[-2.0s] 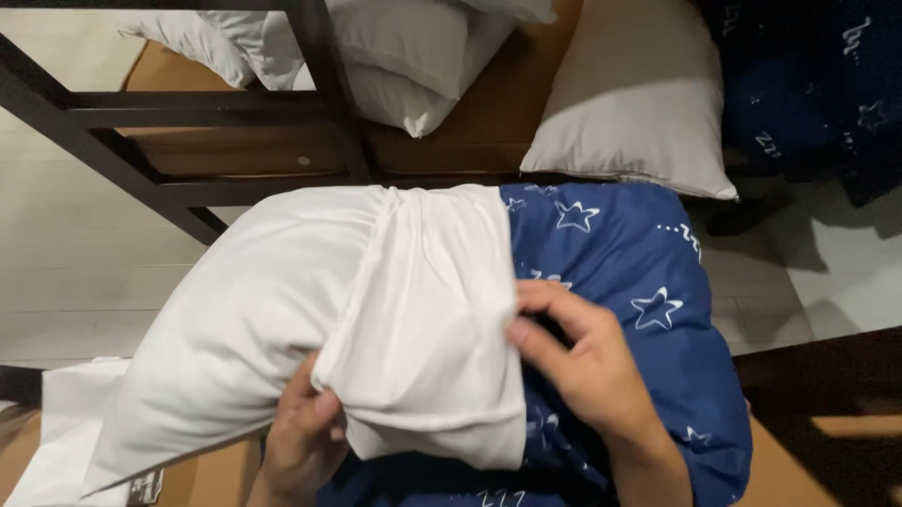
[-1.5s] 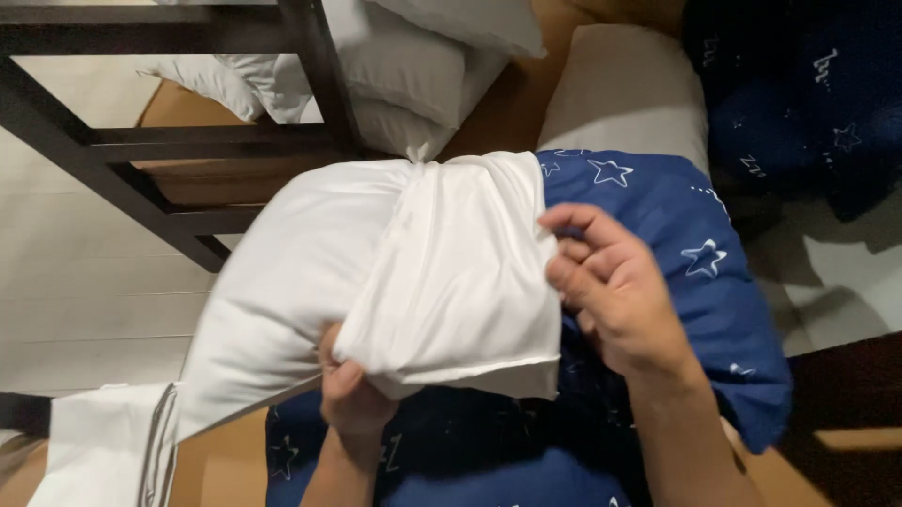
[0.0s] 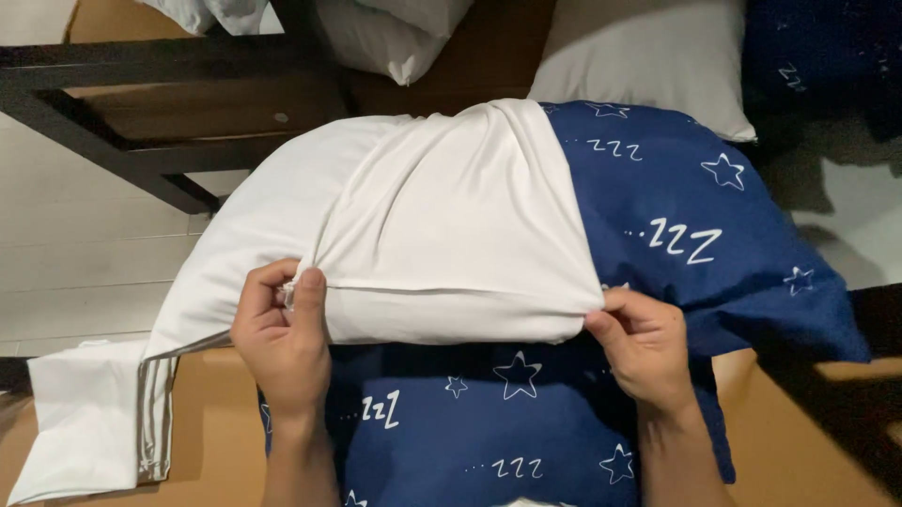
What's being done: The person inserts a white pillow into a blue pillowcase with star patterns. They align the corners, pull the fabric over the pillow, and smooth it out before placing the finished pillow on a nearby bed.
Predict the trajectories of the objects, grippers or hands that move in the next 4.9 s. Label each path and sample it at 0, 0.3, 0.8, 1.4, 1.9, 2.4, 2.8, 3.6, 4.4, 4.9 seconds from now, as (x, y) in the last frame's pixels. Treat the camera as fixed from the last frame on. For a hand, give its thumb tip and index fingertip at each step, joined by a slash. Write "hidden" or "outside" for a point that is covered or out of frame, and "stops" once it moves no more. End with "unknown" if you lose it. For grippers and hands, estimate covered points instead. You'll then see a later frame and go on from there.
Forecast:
white pillow: (289, 218) (281, 219) (280, 224) (317, 224) (298, 231) (296, 247) (244, 80) (199, 147) (179, 190) (290, 247)
blue star-patterned pillowcase with white lining: (585, 225) (581, 220) (588, 227) (596, 259) (595, 250) (586, 258) (695, 123) (630, 215) (595, 227) (584, 233)
left hand: (317, 272)/(311, 267) (364, 336)/(360, 316) (323, 299)/(320, 293) (371, 264)/(356, 282) (307, 327)/(343, 333) (367, 403)/(373, 326) (313, 314)/(288, 252) (333, 206)/(269, 174) (68, 225)/(151, 196) (321, 381)/(349, 347)
right hand: (579, 317)/(576, 315) (549, 347)/(564, 307) (594, 281)/(583, 266) (584, 410)/(564, 383) (589, 415)/(610, 416) (556, 115)/(573, 72) (730, 8)/(832, 30) (581, 312)/(600, 295) (741, 158)/(721, 153) (552, 331)/(564, 300)

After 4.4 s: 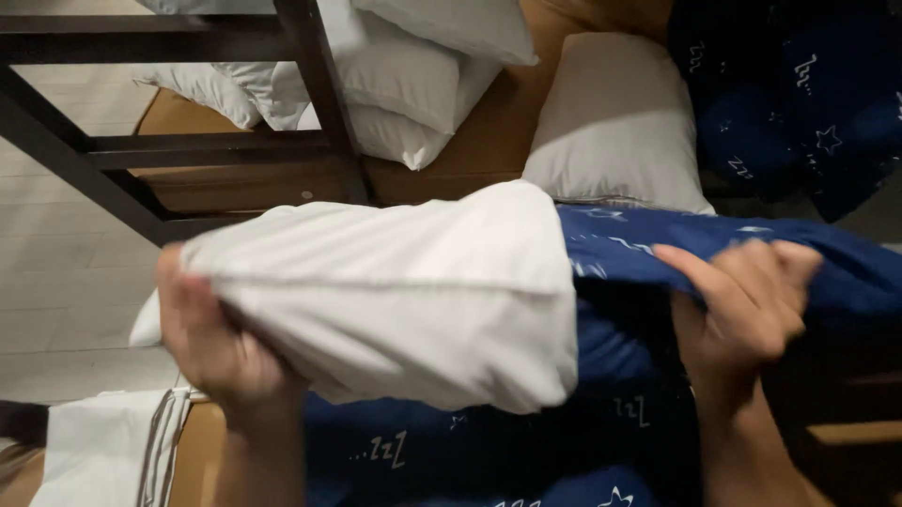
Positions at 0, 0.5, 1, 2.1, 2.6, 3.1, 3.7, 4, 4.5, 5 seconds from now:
white pillow: (261, 261) (313, 310) (309, 304) (318, 270) (322, 311) (332, 306) (303, 309) (300, 332) (307, 301) (327, 289)
blue star-patterned pillowcase with white lining: (564, 296) (565, 304) (560, 329) (556, 345) (566, 344) (561, 328) (554, 345) (546, 346) (543, 331) (556, 349)
left hand: (189, 283)/(237, 265) (328, 436)/(354, 406) (267, 466)/(298, 443) (310, 435)/(311, 374) (398, 222)/(366, 206) (387, 142)/(382, 132) (320, 475)/(299, 426) (378, 506)/(373, 476) (310, 408)/(324, 419) (327, 437)/(309, 426)
right hand: (675, 248)/(660, 244) (539, 391)/(550, 363) (575, 467)/(608, 443) (553, 237)/(573, 227) (548, 229)/(548, 218) (558, 210)/(553, 220) (541, 225)/(538, 218) (540, 226)/(538, 223) (558, 225)/(556, 221) (587, 249)/(583, 231)

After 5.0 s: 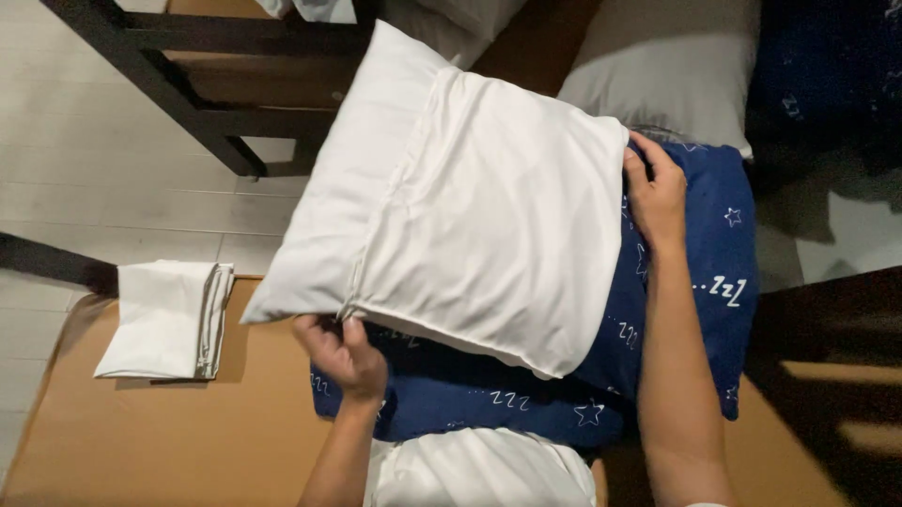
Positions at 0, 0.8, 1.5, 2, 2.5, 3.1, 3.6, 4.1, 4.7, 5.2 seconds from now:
white pillow: (352, 176) (357, 162) (363, 137) (317, 187) (347, 164) (355, 141) (346, 156) (347, 154) (326, 190) (338, 168)
blue star-patterned pillowcase with white lining: (578, 253) (560, 247) (594, 190) (579, 211) (583, 204) (549, 203) (548, 210) (550, 228) (539, 231) (534, 245)
left hand: (351, 316)/(334, 305) (400, 176)/(382, 197) (405, 211)/(389, 204) (335, 228)/(316, 219) (396, 205)/(378, 196) (290, 226)/(316, 222) (339, 241)/(353, 216) (272, 253)/(292, 254) (318, 300)/(322, 286) (284, 269)/(280, 258)
right hand: (626, 154)/(624, 135) (557, 171)/(573, 154) (569, 263)/(573, 260) (557, 313)/(559, 290) (586, 273)/(594, 249) (616, 238)/(619, 227) (519, 299)/(516, 276) (557, 338)/(553, 290) (557, 240)/(559, 221) (554, 177)/(571, 166)

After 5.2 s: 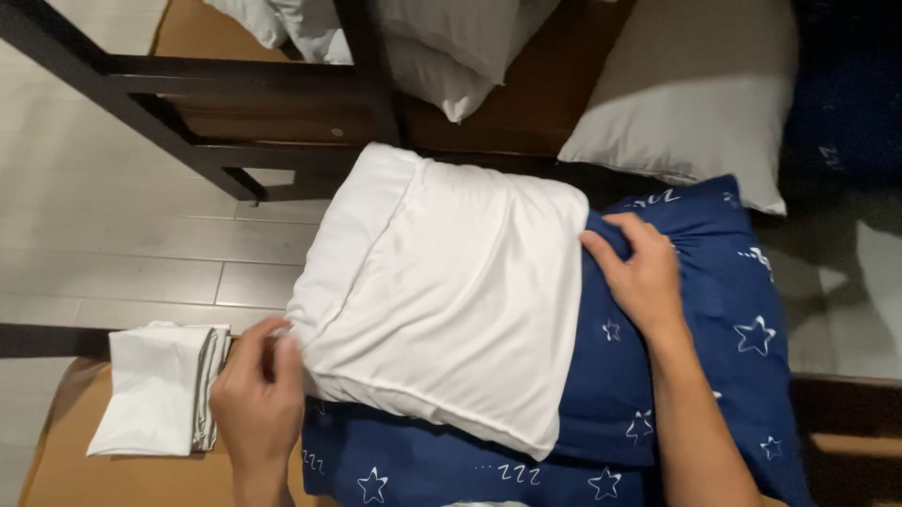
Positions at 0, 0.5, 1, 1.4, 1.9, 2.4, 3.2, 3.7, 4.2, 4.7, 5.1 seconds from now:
white pillow: (352, 232) (372, 183) (365, 181) (340, 48) (353, 172) (315, 188) (283, 206) (309, 236) hidden hidden hidden
blue star-patterned pillowcase with white lining: (564, 317) (558, 314) (555, 303) (720, 172) (643, 247) (623, 259) (614, 281) (611, 309) (629, 273) (588, 301) (558, 289)
left hand: (295, 342)/(291, 328) (295, 304)/(308, 295) (291, 316)/(290, 311) (386, 258)/(358, 214) (412, 223)/(396, 212) (320, 221)/(331, 234) (280, 251)/(287, 252) (342, 273)/(325, 247) (371, 227)/(368, 187) (327, 362)/(326, 329) (281, 357)/(277, 342)
right hand: (585, 237)/(603, 222) (607, 240)/(623, 226) (622, 230)/(634, 218) (756, 285)/(765, 298) (626, 346)/(636, 328) (636, 299)/(666, 260) (679, 386)/(700, 368) (587, 326)/(609, 264) (679, 283)/(655, 276) (622, 342)/(636, 352) (650, 309)/(658, 322)

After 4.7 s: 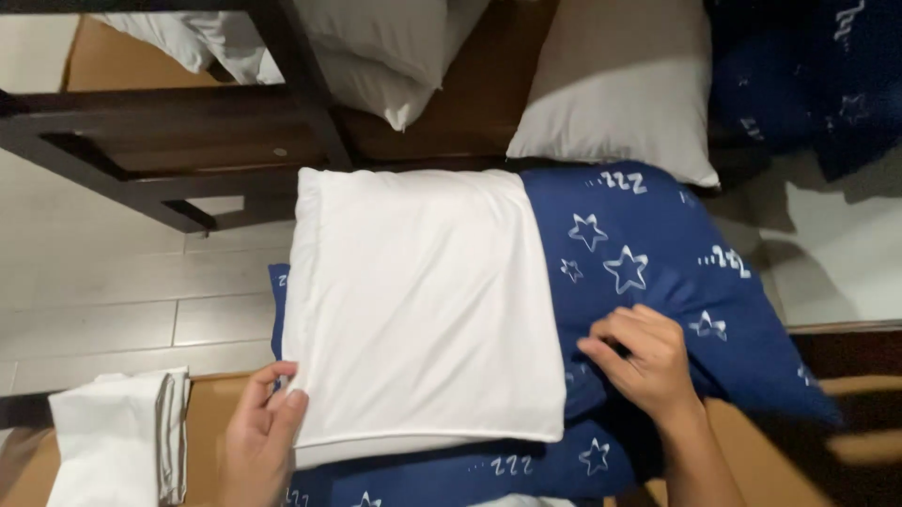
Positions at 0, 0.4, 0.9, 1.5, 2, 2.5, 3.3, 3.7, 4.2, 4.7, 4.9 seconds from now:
blue star-patterned pillowcase with white lining: (543, 303) (514, 295) (504, 300) (501, 292) (495, 290) (508, 295) (520, 301) (531, 294) (510, 310) (520, 302) (543, 294)
left hand: (293, 402)/(289, 369) (243, 405)/(237, 390) (172, 413)/(203, 409) (197, 409)/(218, 390) (221, 401)/(238, 385) (199, 396)/(225, 389) (183, 452)/(213, 428) (326, 331)/(282, 299) (397, 369)/(340, 315) (397, 376)/(325, 324) (367, 362)/(286, 304)
right hand: (579, 338)/(594, 346) (603, 302)/(612, 313) (618, 280)/(629, 305) (500, 400)/(499, 379) (479, 404)/(478, 390) (534, 391)/(530, 380) (571, 421)/(571, 434) (547, 423)/(561, 417) (708, 365)/(697, 349) (518, 206)/(530, 184) (590, 157)/(599, 149)

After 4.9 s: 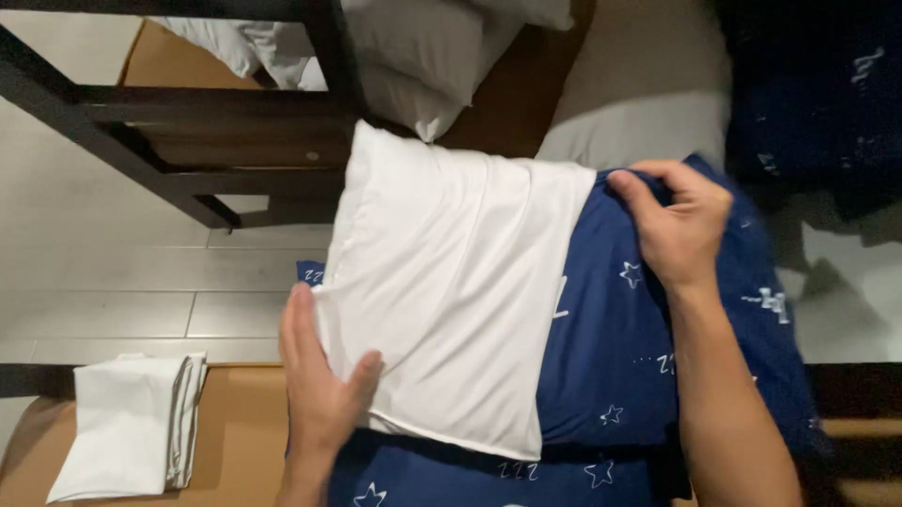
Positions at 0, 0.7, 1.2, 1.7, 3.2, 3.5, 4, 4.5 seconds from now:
blue star-patterned pillowcase with white lining: (557, 303) (587, 223) (575, 219) (617, 254) (549, 259) (553, 272) (562, 283) (611, 274)
left hand: (381, 349)/(309, 287) (295, 201)/(311, 192) (263, 152)/(283, 152) (256, 293)/(274, 271) (249, 339)/(262, 334) (268, 425)/(284, 384) (275, 460)/(331, 406) (305, 305)/(327, 303)
right hand: (612, 180)/(622, 172) (661, 211)/(673, 209) (658, 245)/(670, 227) (658, 208)/(653, 177) (509, 354)/(503, 328) (568, 368)/(573, 353) (599, 292)/(589, 257) (688, 251)/(687, 217)

